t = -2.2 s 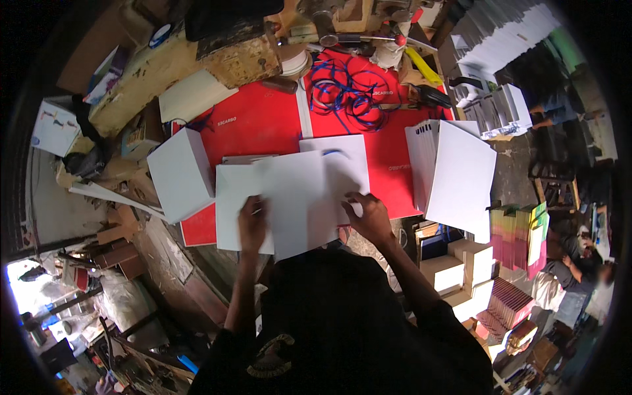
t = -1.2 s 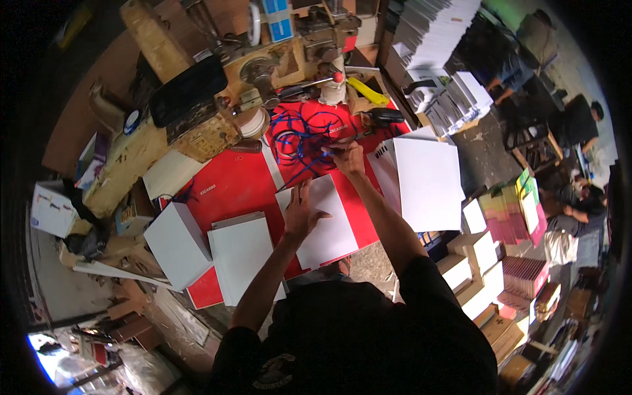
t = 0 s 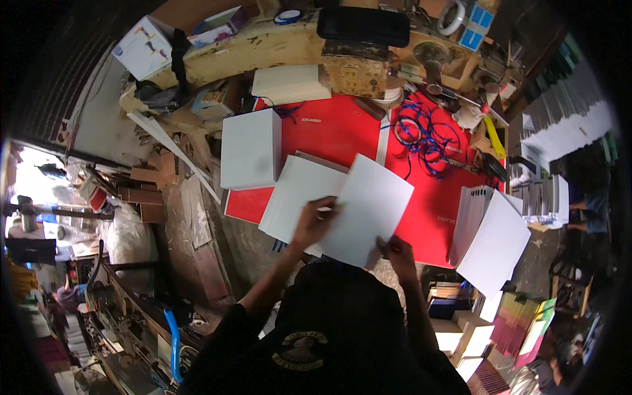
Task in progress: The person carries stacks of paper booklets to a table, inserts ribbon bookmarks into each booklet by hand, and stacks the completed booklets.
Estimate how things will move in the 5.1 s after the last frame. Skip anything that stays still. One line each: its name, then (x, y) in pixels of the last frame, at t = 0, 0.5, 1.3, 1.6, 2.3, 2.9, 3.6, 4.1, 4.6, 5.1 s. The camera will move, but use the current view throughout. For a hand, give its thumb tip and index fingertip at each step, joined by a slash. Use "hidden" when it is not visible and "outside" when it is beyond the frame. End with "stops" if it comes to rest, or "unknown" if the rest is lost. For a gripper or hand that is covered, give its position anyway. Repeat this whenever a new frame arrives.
white paper booklet: (365, 209) (301, 204) (315, 199) (307, 201) (296, 183) (283, 175) (271, 168) stops
white paper booklet: (248, 149) (248, 149) (259, 148) (248, 154) (208, 169) (284, 195) (378, 209) (387, 215) (387, 215) (392, 224)
bunch of blue ribbon bookmarks: (283, 111) (283, 111) (283, 111) (283, 111) (199, 106) (275, 118) (338, 154) (333, 161) (339, 166) (358, 151)
left hand: (339, 210)/(337, 204) (276, 218)/(262, 207) (254, 171)/(248, 174) (242, 168)/(243, 168) (194, 190)/(182, 183) (238, 231)/(238, 216) (335, 207)/(321, 195) (400, 209)/(402, 189) (370, 196)/(348, 183) (383, 169)/(380, 173)
right hand: (378, 241)/(382, 241) (362, 174)/(365, 164) (335, 227)/(341, 222) (324, 225)/(334, 220) (302, 210)/(318, 206) (340, 200)/(320, 198) (394, 228)/(411, 209) (368, 158)/(362, 150) (371, 158)/(382, 158) (388, 152)/(390, 163)

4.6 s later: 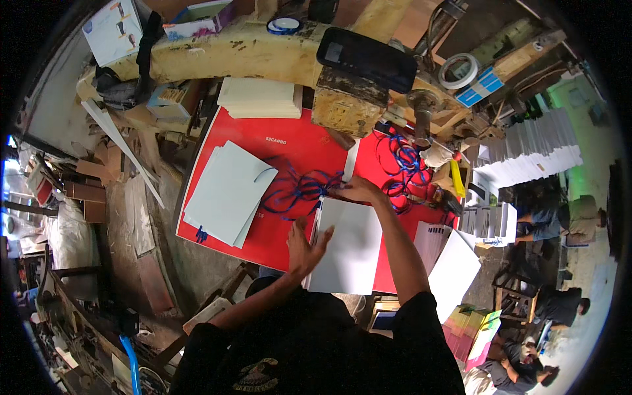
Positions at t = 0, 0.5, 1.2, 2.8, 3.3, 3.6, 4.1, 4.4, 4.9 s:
white paper booklet: (346, 247) (350, 256) (350, 256) (352, 253) (351, 252) (251, 210) (220, 193) stops
bunch of blue ribbon bookmarks: (299, 191) (318, 176) (333, 168) (341, 173) (341, 173) (341, 173) (332, 171) stops
left hand: (333, 230)/(310, 214) (346, 200)/(340, 202) (324, 135)/(317, 122) (364, 225)/(361, 204) (328, 242)/(314, 226) (226, 211)/(223, 201) (360, 243)/(363, 219) (367, 244)/(371, 206) (350, 229)/(354, 207)
right hand: (334, 188)/(344, 187) (352, 183)/(351, 192) (351, 186)/(345, 197) (350, 301)/(351, 300) (376, 276)/(388, 263) (342, 244)/(345, 232) (356, 184)/(352, 178) (401, 194)/(397, 188) (350, 299)/(349, 297)

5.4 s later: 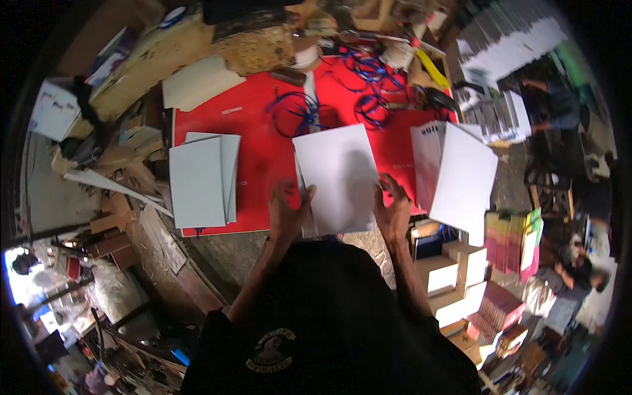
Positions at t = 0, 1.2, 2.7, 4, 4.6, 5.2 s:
white paper booklet: (337, 180) (209, 181) (209, 181) hidden hidden hidden
white paper booklet: hidden (353, 196) (300, 190) (205, 182) hidden hidden
white paper booklet: hidden hidden (354, 173) (347, 185) (240, 183) (201, 184)
left hand: (312, 190)/(290, 178) (342, 163)/(332, 137) (264, 199)/(258, 195) (342, 160)/(329, 130) (217, 190)/(213, 185) (336, 164)/(327, 142)
right hand: (376, 189)/(381, 176) (362, 117)/(357, 112) (338, 211)/(343, 195) (351, 237)/(343, 236) (323, 181)/(322, 168) (336, 106)/(337, 106)

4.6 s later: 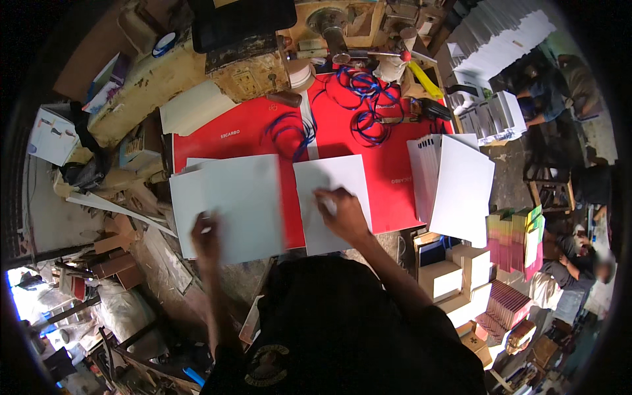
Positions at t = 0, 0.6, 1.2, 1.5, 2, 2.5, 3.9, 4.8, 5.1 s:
white paper booklet: (242, 208) (204, 212) (204, 212) (204, 212) hidden hidden hidden hidden hidden
white paper booklet: (333, 202) (339, 204) (336, 210) (340, 197) (229, 197) (200, 211) stops
white paper booklet: hidden hidden hidden hidden (329, 201) (327, 209) (333, 212) (326, 194) (306, 195)
left hand: (220, 216)/(216, 210) (335, 184)/(324, 163) (322, 175)/(312, 158) (320, 176)/(296, 157) (212, 189)/(209, 183) (289, 206)/(286, 190) (328, 213)/(327, 196) (318, 181)/(292, 160) (284, 195)/(272, 196)
right hand: (323, 202)/(321, 189) (331, 125)/(331, 125) (346, 244)/(342, 240) (372, 233)/(366, 223) (306, 201)/(302, 185) (281, 157)/(280, 156) (324, 142)/(314, 130) (353, 250)/(353, 246) (367, 189)/(370, 186)

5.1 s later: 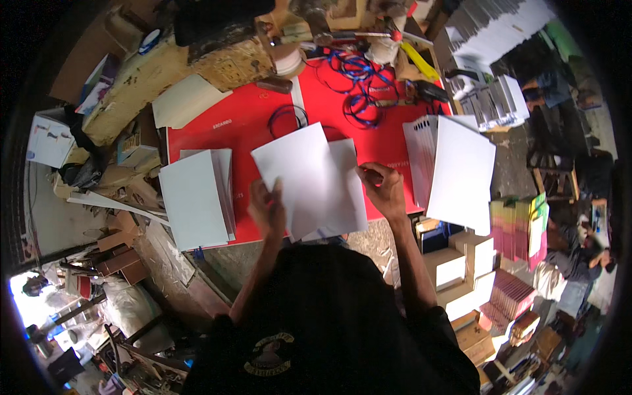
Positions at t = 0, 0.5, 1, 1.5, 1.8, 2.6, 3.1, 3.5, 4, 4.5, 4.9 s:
white paper booklet: (299, 181) (190, 202) (191, 202) (191, 202) (191, 202) hidden hidden hidden hidden hidden hidden
white paper booklet: (348, 190) (348, 190) (323, 186) (334, 187) (327, 189) (202, 199) (196, 196) (196, 196) (196, 196) hidden hidden
white paper booklet: hidden hidden hidden hidden hidden (315, 191) (316, 188) (327, 188) (327, 188) (195, 203) (192, 201)
left hand: (277, 182)/(266, 183) (198, 188)/(180, 184) (339, 174)/(326, 151) (337, 167)/(318, 141) (306, 191)/(285, 179) (193, 184)/(178, 174) (313, 162)/(306, 145) (297, 151)/(297, 143) (308, 189)/(287, 177) (167, 205)/(162, 200) (332, 185)/(319, 147)
right hand: (362, 173)/(365, 170) (300, 143)/(295, 140) (352, 117)/(352, 117) (341, 248)/(345, 247) (352, 208)/(360, 194) (280, 138)/(281, 136) (329, 122)/(333, 117) (341, 225)/(342, 219) (359, 208)/(373, 192) (311, 135)/(308, 124) (338, 123)/(337, 122)

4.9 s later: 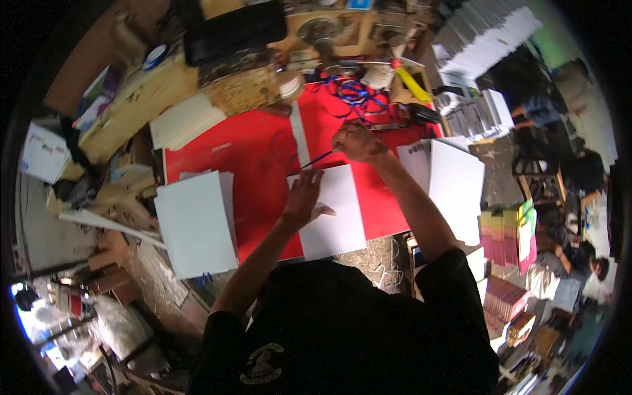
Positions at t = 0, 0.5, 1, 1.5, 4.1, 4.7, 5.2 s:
white paper booklet: (329, 212) (331, 218) (330, 210) (272, 223) hidden hidden hidden
white paper booklet: hidden hidden hidden (332, 210) (197, 228) (213, 217) (211, 216)
left hand: (333, 209)/(321, 172) (315, 199)/(304, 172) (323, 204)/(299, 172) (244, 217)/(236, 209) (167, 231)/(171, 233) (177, 230)/(188, 224) (178, 222)/(194, 214)
right hand: (338, 149)/(338, 147) (356, 167)/(352, 164) (351, 259)/(353, 254) (324, 213)/(323, 200) (218, 243)/(235, 221) (230, 203)/(226, 211) (234, 206)/(246, 205)

